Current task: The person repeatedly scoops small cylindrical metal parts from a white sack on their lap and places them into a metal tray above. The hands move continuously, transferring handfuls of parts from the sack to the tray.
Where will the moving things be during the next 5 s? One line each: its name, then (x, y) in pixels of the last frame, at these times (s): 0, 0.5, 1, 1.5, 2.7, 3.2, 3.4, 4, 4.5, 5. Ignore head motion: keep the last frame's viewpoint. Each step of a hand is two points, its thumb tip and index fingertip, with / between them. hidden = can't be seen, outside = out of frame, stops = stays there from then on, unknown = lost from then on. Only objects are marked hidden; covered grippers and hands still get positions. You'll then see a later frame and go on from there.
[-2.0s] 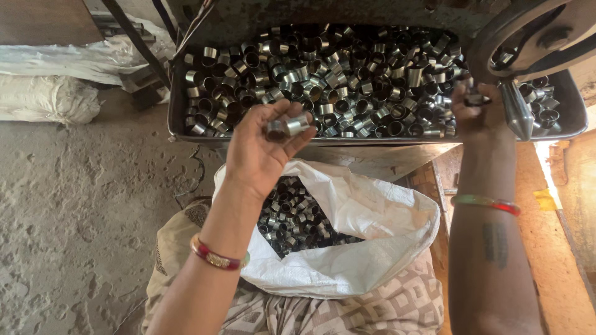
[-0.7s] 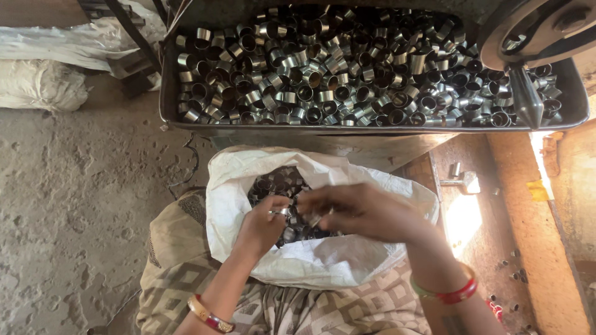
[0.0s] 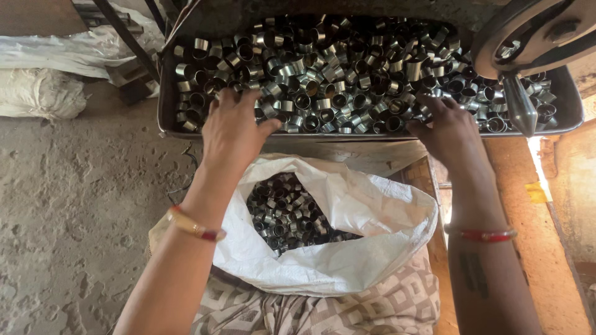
handful of metal rings: hidden (242, 91) (285, 136) (299, 219) hidden hidden hidden hidden hidden hidden
handful of metal rings: hidden (447, 98) (369, 146) (322, 197) hidden hidden hidden hidden hidden hidden
handful of metal rings: hidden hidden hidden hidden hidden (217, 91) (217, 94) (220, 93) (307, 213) hidden
handful of metal rings: hidden hidden hidden hidden hidden (415, 96) (432, 89) (395, 123) (331, 206) hidden
left hand: (278, 123)/(256, 91) (258, 96)/(256, 83) (269, 129)/(281, 127) (282, 189)/(306, 197) (238, 119)/(202, 81) (233, 112)/(208, 76) (226, 111)/(212, 78) (201, 81)/(199, 78) (287, 185)/(310, 189) (301, 228)/(296, 218)
right hand: (408, 128)/(417, 100) (436, 94)/(441, 83) (379, 136)/(361, 125) (330, 201)/(307, 183) (382, 123)/(417, 89) (400, 108)/(417, 91) (416, 97)/(431, 82) (403, 118)/(388, 103) (315, 239)/(313, 189) (403, 114)/(431, 95)

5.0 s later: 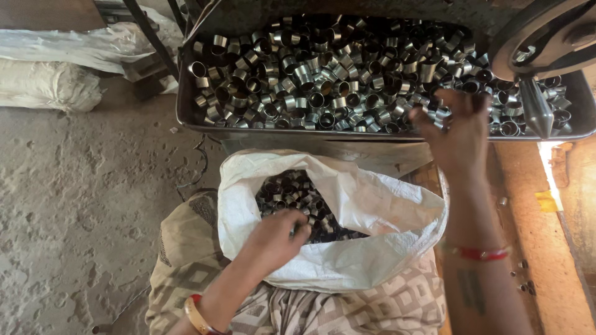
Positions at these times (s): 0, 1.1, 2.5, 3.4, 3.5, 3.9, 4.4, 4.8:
handful of metal rings: hidden (240, 62) (297, 222) (316, 218) (317, 218) (320, 214) (329, 185) (306, 209)
left hand: (307, 228)/(301, 218) (238, 63)/(233, 43) (291, 215)/(310, 214) (305, 207)/(320, 209) (308, 205)/(322, 206) (320, 207)/(331, 202) (326, 171)/(332, 169) (296, 199)/(311, 195)
right hand: (412, 118)/(440, 101) (524, 65)/(546, 65) (304, 230)/(303, 211) (349, 224)/(343, 216) (357, 221)/(353, 215) (453, 122)/(495, 90) (471, 121)/(492, 94) (547, 96)/(541, 84)

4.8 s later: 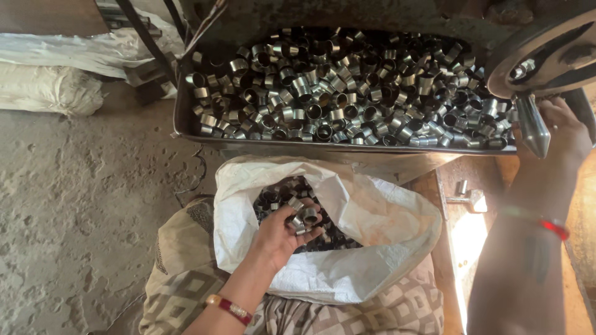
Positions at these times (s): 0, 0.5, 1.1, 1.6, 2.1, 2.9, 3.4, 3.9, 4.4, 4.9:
handful of metal rings: (303, 218) (314, 223) (292, 212) (289, 211) (288, 209) (301, 218) (297, 236) (291, 230) (288, 230) (296, 232)
handful of metal rings: hidden hidden hidden hidden hidden hidden hidden hidden (565, 112) (369, 185)
left hand: (292, 208)/(308, 204) (307, 211)/(321, 208) (286, 211)/(295, 197) (283, 207)/(290, 203) (283, 209)/(283, 201) (294, 207)/(311, 208) (294, 206)/(311, 215) (291, 208)/(300, 215) (283, 203)/(300, 208) (290, 202)/(318, 203)
right hand: (548, 108)/(541, 96) (347, 195)/(335, 186) (508, 168)/(514, 159) (507, 114)/(549, 100) (543, 102)/(554, 104) (317, 215)/(311, 194) (459, 133)/(480, 119) (478, 124)/(483, 115) (563, 114)/(560, 95) (391, 177)/(367, 179)

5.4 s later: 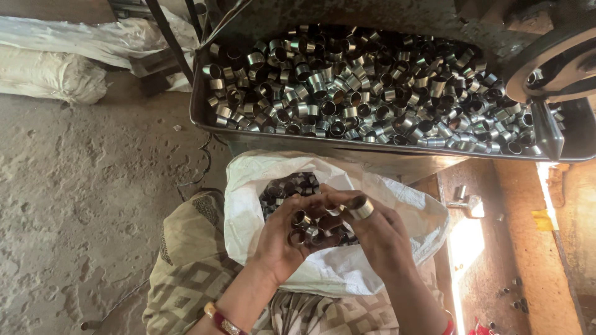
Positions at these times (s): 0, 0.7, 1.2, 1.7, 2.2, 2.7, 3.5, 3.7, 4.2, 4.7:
handful of metal rings: (357, 208) (352, 228) (338, 238) (331, 238) (341, 226) (337, 229) (343, 234) (343, 229) (308, 224) hidden
handful of metal rings: hidden hidden (262, 117) (232, 76) (304, 175) (315, 206) (289, 220) hidden hidden hidden
left hand: (295, 196)/(321, 198) (292, 130)/(265, 99) (267, 133)/(260, 104) (232, 82)/(235, 79) (292, 170)/(306, 162) (301, 217)/(316, 197) (298, 218)/(291, 213) (292, 211)/(294, 210) (298, 205)/(313, 212) (299, 205)/(292, 204)
right hand: (364, 203)/(335, 199) (368, 219)/(349, 216) (348, 228)/(334, 228) (343, 227)/(329, 228) (353, 228)/(337, 209) (348, 222)/(333, 204) (355, 221)/(345, 214) (363, 216)/(346, 210) (364, 218)/(344, 186) (424, 169)/(442, 145)

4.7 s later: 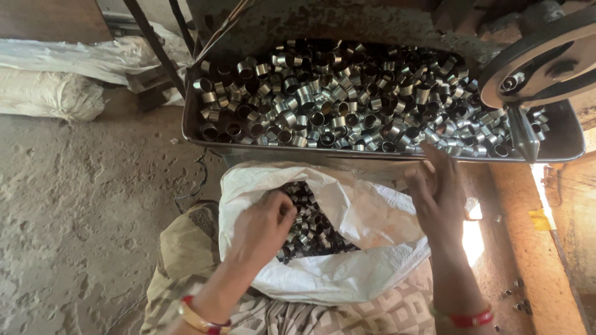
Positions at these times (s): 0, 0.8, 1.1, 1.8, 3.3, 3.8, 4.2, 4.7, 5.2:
handful of metal rings: hidden hidden hidden (234, 97) (309, 219) (286, 227) (295, 232) (318, 235) (315, 231)
handful of metal rings: hidden hidden hidden hidden (440, 114) (466, 113) (376, 157) (332, 245) hidden
left hand: (292, 210)/(286, 210) (228, 107)/(216, 70) (229, 115)/(222, 68) (240, 122)/(227, 77) (300, 224)/(304, 215) (286, 220)/(292, 225) (294, 212)/(312, 209) (322, 236)/(326, 221) (321, 227)/(317, 215)
right hand: (410, 170)/(429, 147) (410, 115)/(451, 96) (412, 114)/(450, 110) (430, 115)/(441, 114) (431, 114)/(449, 109) (465, 107)/(468, 107) (393, 152)/(379, 142) (342, 234)/(338, 232) (316, 267)/(328, 237)

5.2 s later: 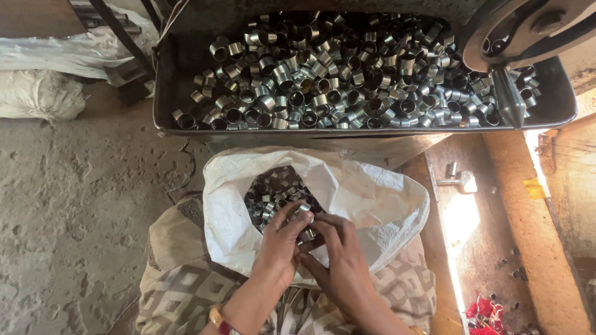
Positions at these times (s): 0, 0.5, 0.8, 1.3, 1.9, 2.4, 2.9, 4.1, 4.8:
handful of metal rings: (303, 219) (308, 211) (298, 200) (285, 197) (278, 183) (278, 195) (277, 201) (304, 219) (302, 219)
handful of metal rings: hidden hidden hidden hidden hidden hidden (512, 83) (339, 200) (326, 203)
left hand: (308, 214)/(305, 203) (313, 212)/(305, 199) (298, 206)/(294, 188) (283, 202)/(281, 182) (274, 188)/(274, 168) (260, 188)/(278, 168) (260, 192)/(278, 175) (322, 229)/(313, 198) (289, 207)/(314, 210)
right hand: (305, 255)/(315, 224) (312, 245)/(323, 227) (473, 191)/(491, 181) (480, 116)/(511, 102) (470, 102)/(508, 81) (453, 103)/(499, 78) (498, 80)/(518, 75) (335, 197)/(333, 190) (320, 209)/(321, 194)

